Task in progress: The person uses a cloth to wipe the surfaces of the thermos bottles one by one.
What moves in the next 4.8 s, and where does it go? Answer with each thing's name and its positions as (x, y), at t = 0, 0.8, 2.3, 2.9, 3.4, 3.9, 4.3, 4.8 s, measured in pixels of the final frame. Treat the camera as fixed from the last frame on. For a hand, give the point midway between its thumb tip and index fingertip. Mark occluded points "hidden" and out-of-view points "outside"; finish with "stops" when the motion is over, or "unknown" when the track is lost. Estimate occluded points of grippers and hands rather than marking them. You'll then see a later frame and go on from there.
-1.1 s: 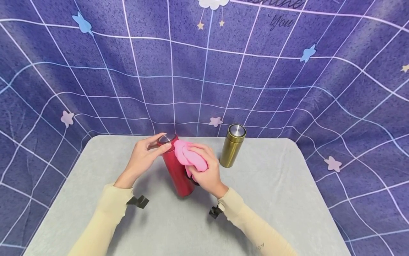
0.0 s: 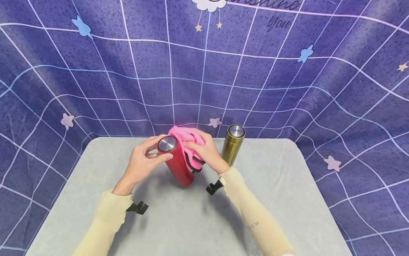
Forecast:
red thermos bottle: (177, 162) (177, 165) (179, 166) (180, 169) (180, 169) (179, 169) (179, 169) (183, 169)
pink cloth with black trim: (189, 146) (193, 153) (198, 170) (199, 169) (199, 165) (198, 162) (201, 163) (203, 164)
left hand: (165, 146) (172, 152) (177, 154) (179, 155) (178, 155) (175, 150) (175, 145) (175, 139)
right hand: (179, 137) (176, 140) (180, 159) (178, 155) (179, 147) (185, 148) (195, 152) (197, 162)

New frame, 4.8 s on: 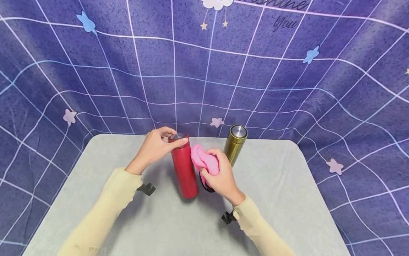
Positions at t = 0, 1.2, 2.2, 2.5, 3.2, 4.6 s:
red thermos bottle: (185, 168) (184, 172) (185, 173) (187, 173) (187, 171) (182, 160)
pink cloth with black trim: (205, 164) (182, 156) (184, 164) (184, 170) (188, 192) (183, 187)
left hand: (177, 138) (180, 140) (182, 147) (182, 146) (179, 142) (170, 140)
right hand: (199, 161) (164, 173) (165, 181) (167, 190) (174, 217) (176, 192)

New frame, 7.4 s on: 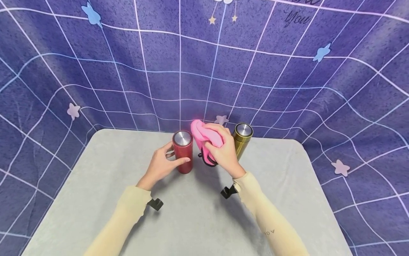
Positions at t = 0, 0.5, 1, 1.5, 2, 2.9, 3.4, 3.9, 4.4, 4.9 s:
pink cloth with black trim: (206, 139) (195, 134) (195, 138) (193, 141) (190, 146) (182, 146) (178, 142) (174, 142) (179, 137) (184, 135)
left hand: (181, 150) (181, 150) (181, 152) (182, 153) (179, 153) (173, 156) (174, 154) (181, 155) stops
right hand: (199, 135) (187, 132) (187, 138) (186, 145) (183, 151) (171, 155) (167, 150) (167, 142) (170, 136) (176, 134)

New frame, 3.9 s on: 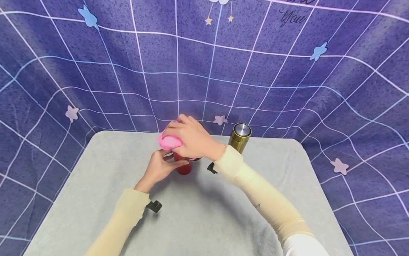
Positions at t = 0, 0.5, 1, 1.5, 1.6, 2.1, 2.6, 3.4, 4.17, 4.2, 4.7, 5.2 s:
red thermos bottle: (182, 156) (182, 155) (182, 155) (182, 155) (182, 155) (176, 156) (167, 158) (160, 160) (160, 158) (160, 158) (159, 157) (158, 155)
pink cloth with black trim: (173, 143) (177, 137) (182, 135) (195, 135) (198, 137) (206, 150) (213, 163) (207, 176) (193, 168) (193, 169) (200, 162) (201, 165)
left hand: (180, 156) (181, 156) (180, 155) (179, 155) (179, 156) (174, 157) (159, 158) (145, 154) stops
right hand: (165, 143) (168, 137) (174, 134) (188, 131) (191, 132) (199, 146) (206, 158) (204, 174) (188, 173) (189, 172) (197, 155) (199, 154)

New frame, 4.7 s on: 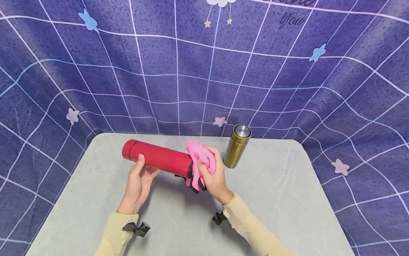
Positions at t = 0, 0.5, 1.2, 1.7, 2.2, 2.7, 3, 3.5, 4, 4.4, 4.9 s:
red thermos bottle: (159, 159) (158, 156) (160, 158) (158, 159) (157, 159) (155, 155) (155, 156) (155, 157) (152, 155) (158, 151) (163, 148)
pink cloth with black trim: (200, 164) (201, 166) (200, 173) (199, 173) (197, 172) (203, 169) (209, 169) (224, 176) (238, 183) (260, 174) (271, 160)
left hand: (144, 154) (144, 154) (145, 156) (145, 157) (144, 156) (141, 154) (142, 155) (144, 157) (145, 155) (153, 151) (161, 147)
right hand: (197, 156) (199, 156) (200, 164) (197, 169) (192, 174) (201, 166) (207, 165) (222, 168) (236, 172) (256, 164) (267, 151)

